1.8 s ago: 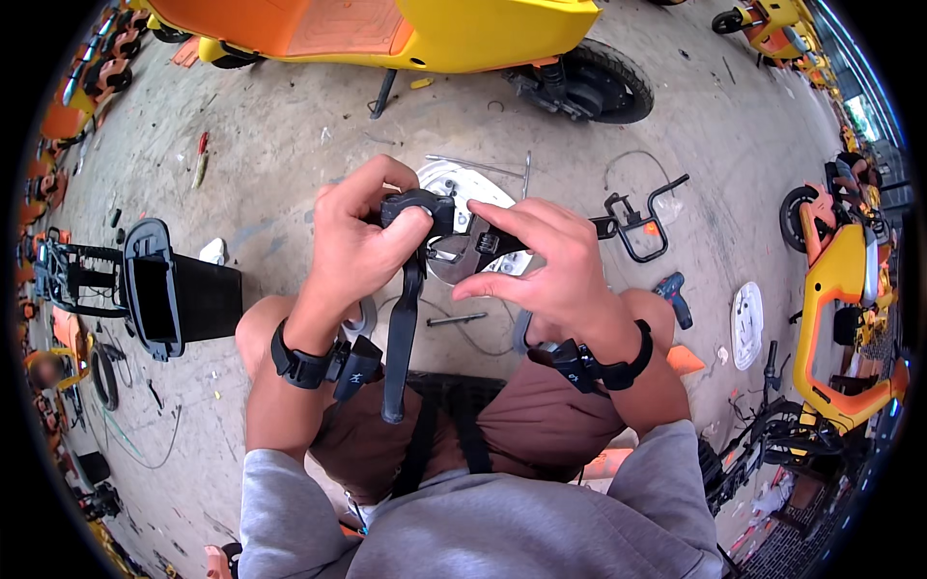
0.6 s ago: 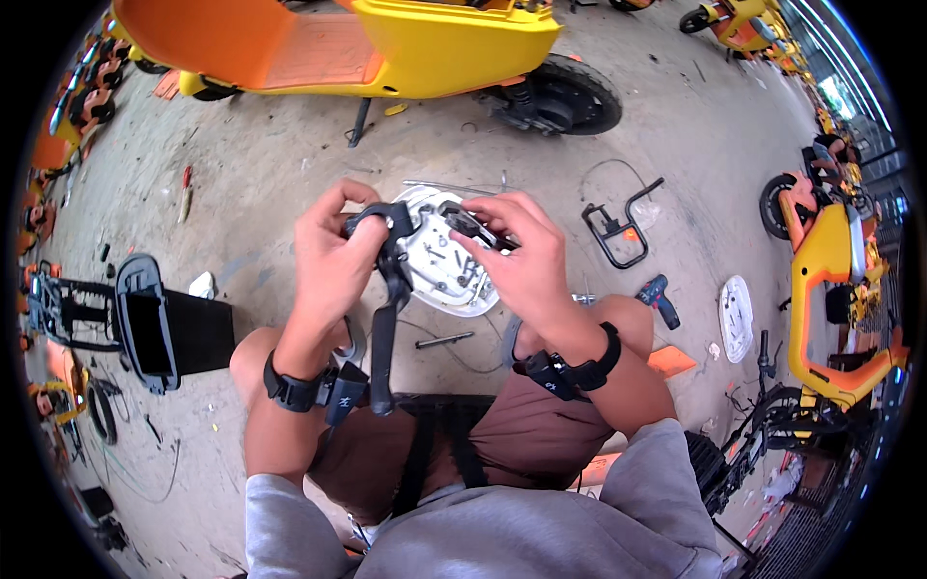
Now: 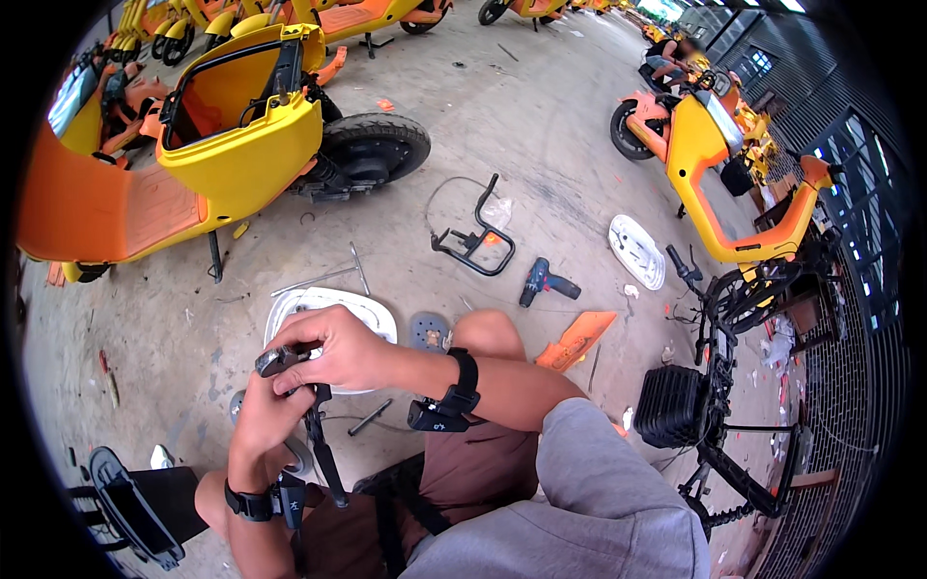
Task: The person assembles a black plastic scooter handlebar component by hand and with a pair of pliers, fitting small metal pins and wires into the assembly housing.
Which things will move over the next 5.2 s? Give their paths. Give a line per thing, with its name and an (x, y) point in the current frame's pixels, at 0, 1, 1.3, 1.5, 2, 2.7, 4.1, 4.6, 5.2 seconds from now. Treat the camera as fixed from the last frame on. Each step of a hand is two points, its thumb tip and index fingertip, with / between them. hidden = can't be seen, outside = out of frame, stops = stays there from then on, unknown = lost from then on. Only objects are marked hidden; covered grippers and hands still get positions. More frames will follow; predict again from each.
black brake lever assembly: (311, 413) (331, 362) (322, 368) (324, 368) (322, 369) (316, 367) (312, 369) (309, 371) (302, 369)
adjustable wrench with black handle: (294, 356) (290, 325) (286, 330) (288, 331) (280, 326) (272, 325) (266, 329) (267, 329) (256, 332)
left hand: (311, 388)/(309, 365) (315, 337)/(322, 342) (309, 339)/(316, 340) (312, 338)/(311, 334) (306, 334)/(306, 333) (297, 334)/(299, 334) (287, 333)/(288, 330) (294, 337)/(291, 331) (282, 335)/(293, 328)
right hand: (284, 393)/(269, 359) (320, 551)/(277, 556) (315, 550)/(274, 557) (327, 562)/(287, 576) outside outside unknown

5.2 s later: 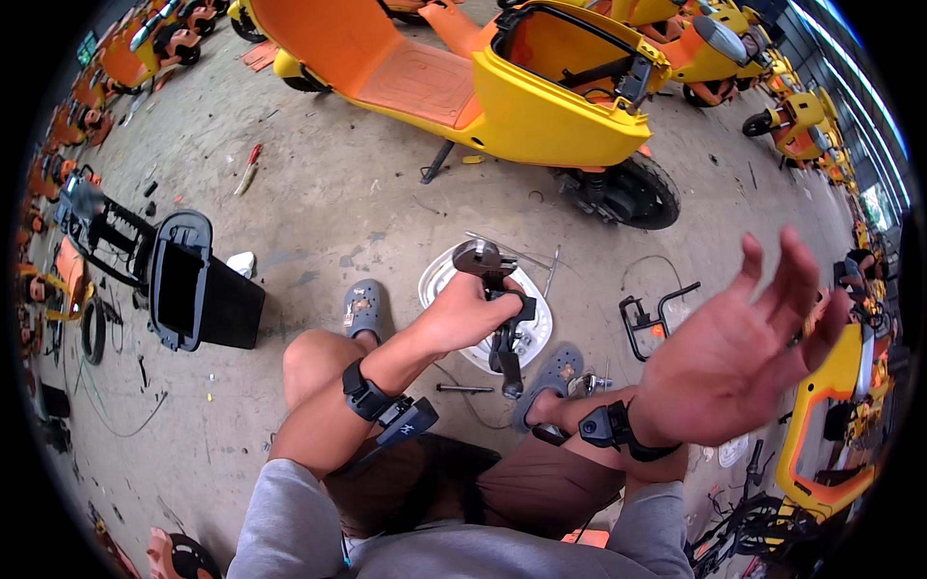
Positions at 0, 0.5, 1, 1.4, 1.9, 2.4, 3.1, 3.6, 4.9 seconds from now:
black brake lever assembly: (505, 336) (485, 353) (477, 353) (482, 349) (480, 321) (485, 315) (522, 314) (534, 314) (513, 309)
adjustable wrench with black handle: (490, 275) (478, 289) (509, 274) (565, 277) (548, 273) (533, 283) (585, 289) (592, 290) (568, 293)
left hand: (515, 297)/(523, 298) (497, 328)/(506, 322) (490, 327)/(505, 307) (488, 326)/(507, 282) (482, 295)/(481, 281) (482, 287)/(478, 267) (477, 289)/(484, 272) (509, 301)/(512, 288) (496, 310)/(507, 263)
right hand: (784, 384)/(839, 289) (512, 294)/(483, 299) (522, 278)/(498, 275) (560, 292)/(570, 271) (525, 290)/(530, 266) (507, 308)/(519, 270) (558, 285)/(568, 271) (577, 281)/(579, 267) (542, 286)/(554, 276)

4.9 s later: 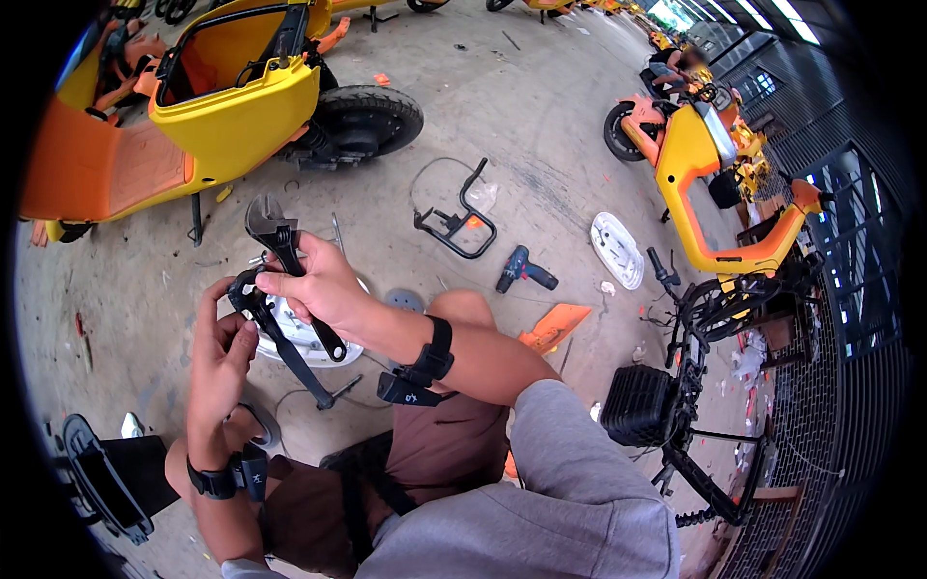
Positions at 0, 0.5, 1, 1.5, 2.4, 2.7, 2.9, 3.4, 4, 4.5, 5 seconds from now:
black brake lever assembly: (261, 314) (259, 315) (262, 321) (261, 324) (259, 328) (259, 326) (247, 323) (213, 335) (215, 342) stops
adjustable wrench with black handle: (293, 266) (284, 267) (280, 275) (277, 280) (277, 282) (275, 279) (291, 264) (279, 309) (285, 311) stops
left hand: (251, 325)/(236, 278) (243, 305)/(238, 295) (244, 305)/(237, 304) (242, 302)/(240, 312) (233, 303)/(232, 307) (236, 298)/(233, 298) (219, 310)/(212, 302) (187, 321)/(173, 305) (194, 326)/(180, 313) stops
right hand: (261, 280)/(273, 261) (257, 287)/(265, 268) (256, 296)/(263, 276) (253, 301)/(260, 282) (248, 300)/(257, 279) (249, 299)/(257, 277) (278, 247)/(270, 263) (272, 334)/(257, 288) (282, 339)/(263, 295) stops

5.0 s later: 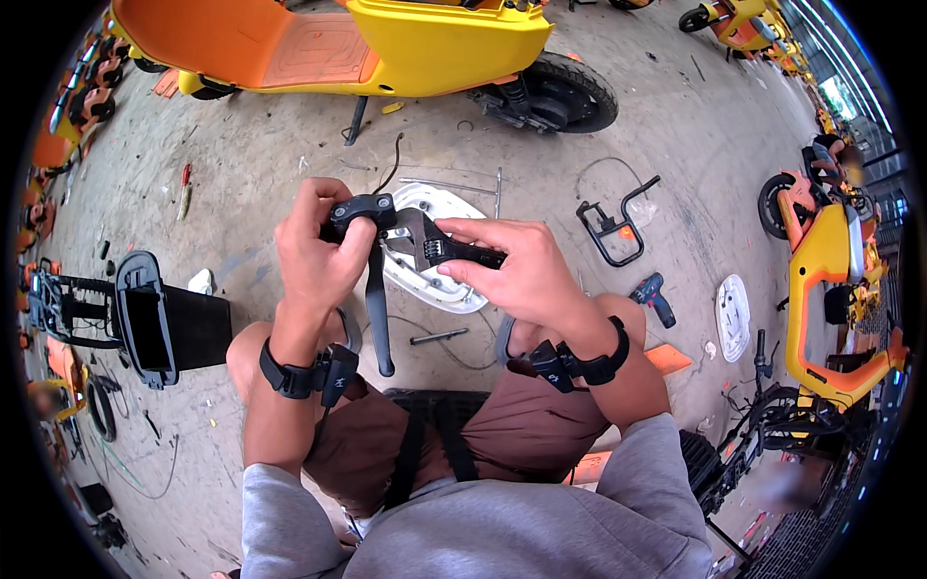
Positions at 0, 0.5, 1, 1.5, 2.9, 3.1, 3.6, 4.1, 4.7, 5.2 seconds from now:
black brake lever assembly: (374, 245) (371, 242) (365, 241) (362, 256) (379, 258) (378, 259) (383, 257) (421, 262) (464, 242) (454, 241)
adjustable wrench with black handle: (461, 252) (452, 252) (447, 254) (442, 258) (437, 261) (435, 274) (450, 259) (481, 237) (503, 232) (503, 229)
left hand: (357, 214)/(342, 198) (351, 211)/(331, 200) (353, 207)/(335, 198) (356, 215)/(344, 210) (362, 217)/(353, 207) (359, 217)/(352, 209) (364, 221)/(356, 212) (420, 238)/(411, 229) (431, 234)/(430, 218) (421, 233)/(429, 216)
right hand: (445, 271)/(443, 226) (439, 271)/(438, 227) (433, 272)/(437, 230) (439, 264)/(435, 250) (402, 255)/(408, 252) (402, 259)/(407, 250) (402, 262)/(407, 233) (431, 230)/(430, 227) (501, 179)/(480, 197) (497, 178)/(475, 197)

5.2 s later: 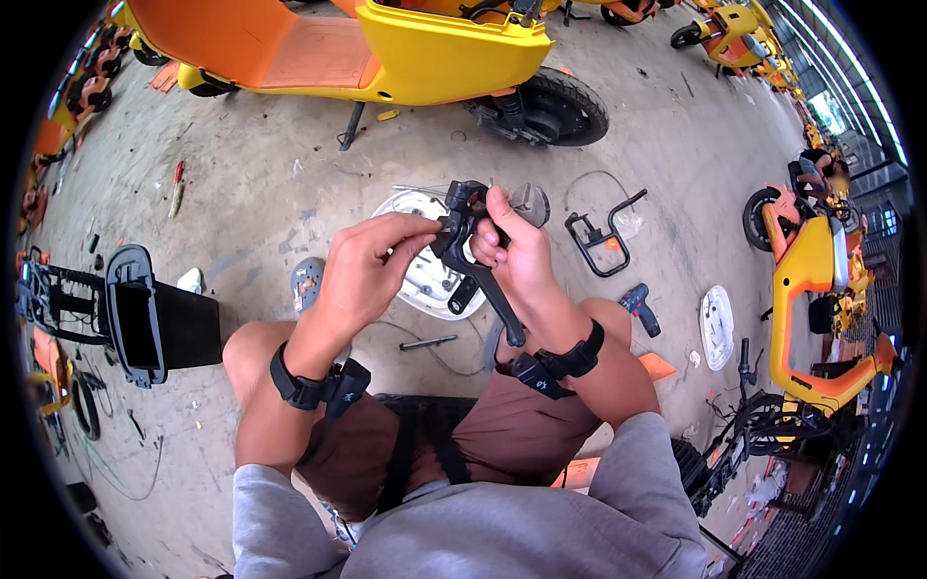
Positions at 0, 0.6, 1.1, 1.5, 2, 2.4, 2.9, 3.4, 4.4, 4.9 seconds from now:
black brake lever assembly: (455, 246) (456, 250) (444, 244) (444, 242) (443, 252) (456, 253) (448, 253) (433, 257) stops
adjustable wrench with black handle: (501, 236) (509, 233) (503, 231) (502, 230) (498, 234) (507, 233) (499, 235) (469, 228) (482, 237) (486, 235)
left hand: (423, 237)/(432, 221) (429, 244)/(426, 223) (417, 229)/(413, 221) (417, 236)/(419, 217) (421, 249)/(419, 260) (442, 260)/(431, 258) (436, 243)/(416, 268) (421, 232)/(412, 231) (458, 262)/(439, 235) (453, 264)/(444, 232)
right hand: (497, 188)/(475, 205) (483, 199)/(470, 211) (473, 198)/(465, 219) (468, 198)/(460, 212) (463, 202)/(461, 217) (473, 205)/(468, 221) (462, 209)/(462, 226) (444, 215)/(452, 228) (448, 220)/(450, 230) (449, 221)/(449, 227)

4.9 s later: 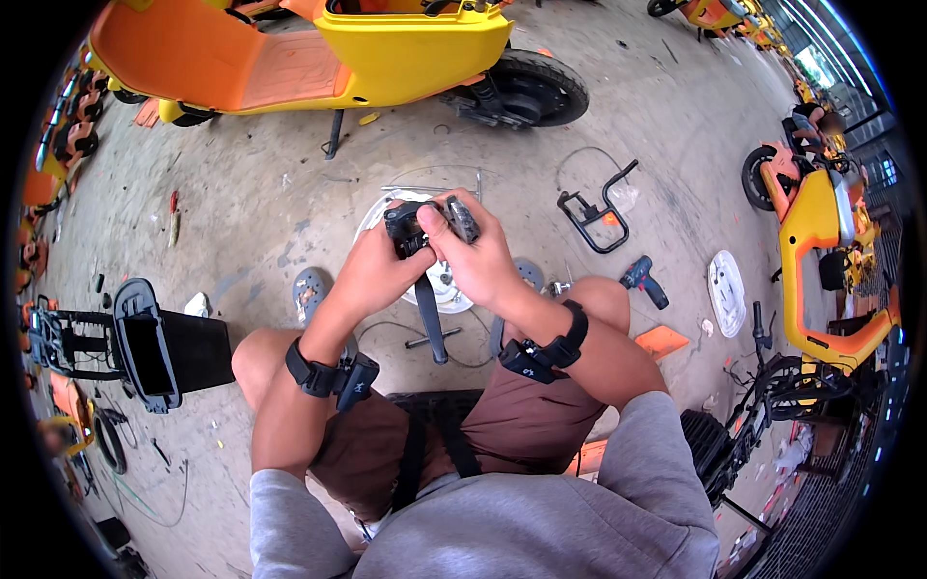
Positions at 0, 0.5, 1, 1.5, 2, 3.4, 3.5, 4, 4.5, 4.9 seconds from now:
black brake lever assembly: (416, 249) (413, 247) (425, 240) (433, 236) (424, 238) (422, 241) (421, 241) (416, 245) (412, 242) (407, 247)
adjustable wrench with black handle: (462, 223) (458, 223) (478, 223) (487, 218) (479, 218) (468, 209) (466, 210) (457, 216) (450, 215) (439, 219)
left hand: (436, 256)/(425, 225) (406, 253)/(395, 211) (402, 237)/(389, 215) (415, 236)/(408, 237) (408, 231)/(397, 241) (411, 244)/(398, 220) (413, 253)/(402, 213) (427, 252)/(413, 237) (426, 244)/(404, 244) (424, 246)/(401, 252)
right hand: (422, 214)/(426, 220) (419, 213)/(429, 221) (448, 192)/(449, 204) (456, 184)/(456, 198) (442, 192)/(445, 211) (432, 196)/(438, 209) (429, 197)/(436, 210) (422, 207)/(431, 215) (419, 207)/(428, 217) (410, 214)/(423, 217)

